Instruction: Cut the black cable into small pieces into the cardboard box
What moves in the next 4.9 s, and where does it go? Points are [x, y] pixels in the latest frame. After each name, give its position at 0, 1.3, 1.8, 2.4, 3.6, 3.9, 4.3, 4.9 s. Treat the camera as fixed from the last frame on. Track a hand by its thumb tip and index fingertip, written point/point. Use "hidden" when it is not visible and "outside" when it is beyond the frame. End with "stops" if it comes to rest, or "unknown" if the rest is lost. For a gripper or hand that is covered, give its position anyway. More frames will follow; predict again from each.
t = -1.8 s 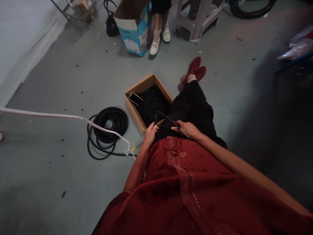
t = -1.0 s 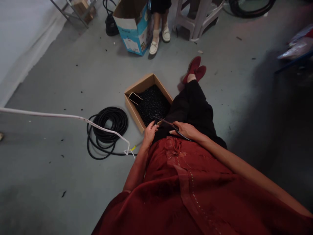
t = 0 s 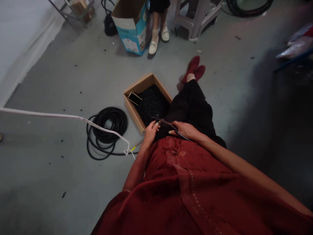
right hand: [169, 132]/[172, 127] [169, 132]/[172, 126] [169, 132]/[171, 126] [168, 133]/[171, 125] [170, 129]/[173, 127] [169, 129]/[173, 126] [169, 128]/[173, 126] [168, 126]/[172, 124]

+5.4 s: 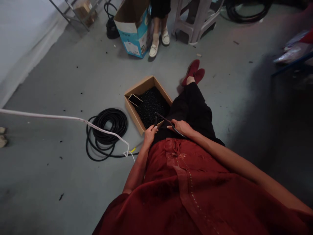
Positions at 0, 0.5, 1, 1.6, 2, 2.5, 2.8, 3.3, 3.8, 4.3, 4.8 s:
left hand: [156, 126]/[158, 126] [155, 124]/[157, 122] [157, 125]/[156, 119] [158, 127]/[158, 121] [159, 127]/[158, 121] [160, 128]/[160, 121] [160, 129]/[160, 122] [160, 129]/[161, 124] [160, 129]/[161, 124] [158, 128]/[159, 124] [157, 126]/[156, 120]

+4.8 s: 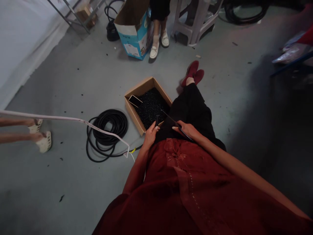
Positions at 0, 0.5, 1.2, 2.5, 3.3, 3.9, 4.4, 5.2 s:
black-handled scissors: [177, 124] [175, 125] [174, 126] [173, 127] stops
left hand: [157, 127]/[156, 121] [156, 126]/[157, 121] [160, 128]/[159, 121] [160, 130]/[161, 124] [161, 130]/[161, 124] [161, 128]/[163, 127] stops
right hand: [173, 128]/[176, 127] [172, 130]/[174, 125] [170, 133]/[174, 127] stops

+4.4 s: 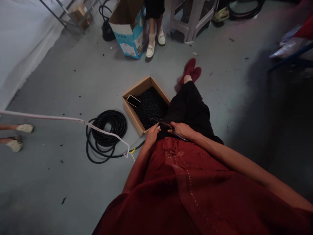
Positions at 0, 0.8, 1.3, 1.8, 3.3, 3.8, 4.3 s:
black-handled scissors: [170, 126] [170, 127] [169, 127] [170, 127] [179, 108] [181, 110] [172, 123]
left hand: [159, 127]/[162, 127] [159, 127]/[161, 129] [159, 127]/[161, 129] [157, 127]/[160, 127] [169, 130]/[167, 123] [163, 126]/[164, 121] [153, 125]/[152, 118]
right hand: [169, 131]/[172, 128] [169, 132]/[173, 129] [168, 131]/[172, 129] [169, 131]/[172, 129] [172, 118]/[174, 112] [173, 116]/[175, 113] [170, 131]/[170, 124]

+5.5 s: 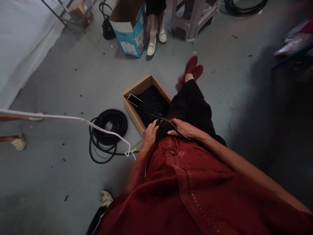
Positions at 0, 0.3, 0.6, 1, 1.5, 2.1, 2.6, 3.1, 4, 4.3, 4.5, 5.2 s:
right hand: [168, 133]/[169, 125] [168, 133]/[169, 124] [168, 132]/[169, 124] [168, 129]/[170, 126] [168, 130]/[171, 127] [168, 130]/[172, 128] [171, 127]/[175, 126] [170, 131]/[172, 126] [170, 133]/[172, 125] [170, 134]/[172, 125] stops

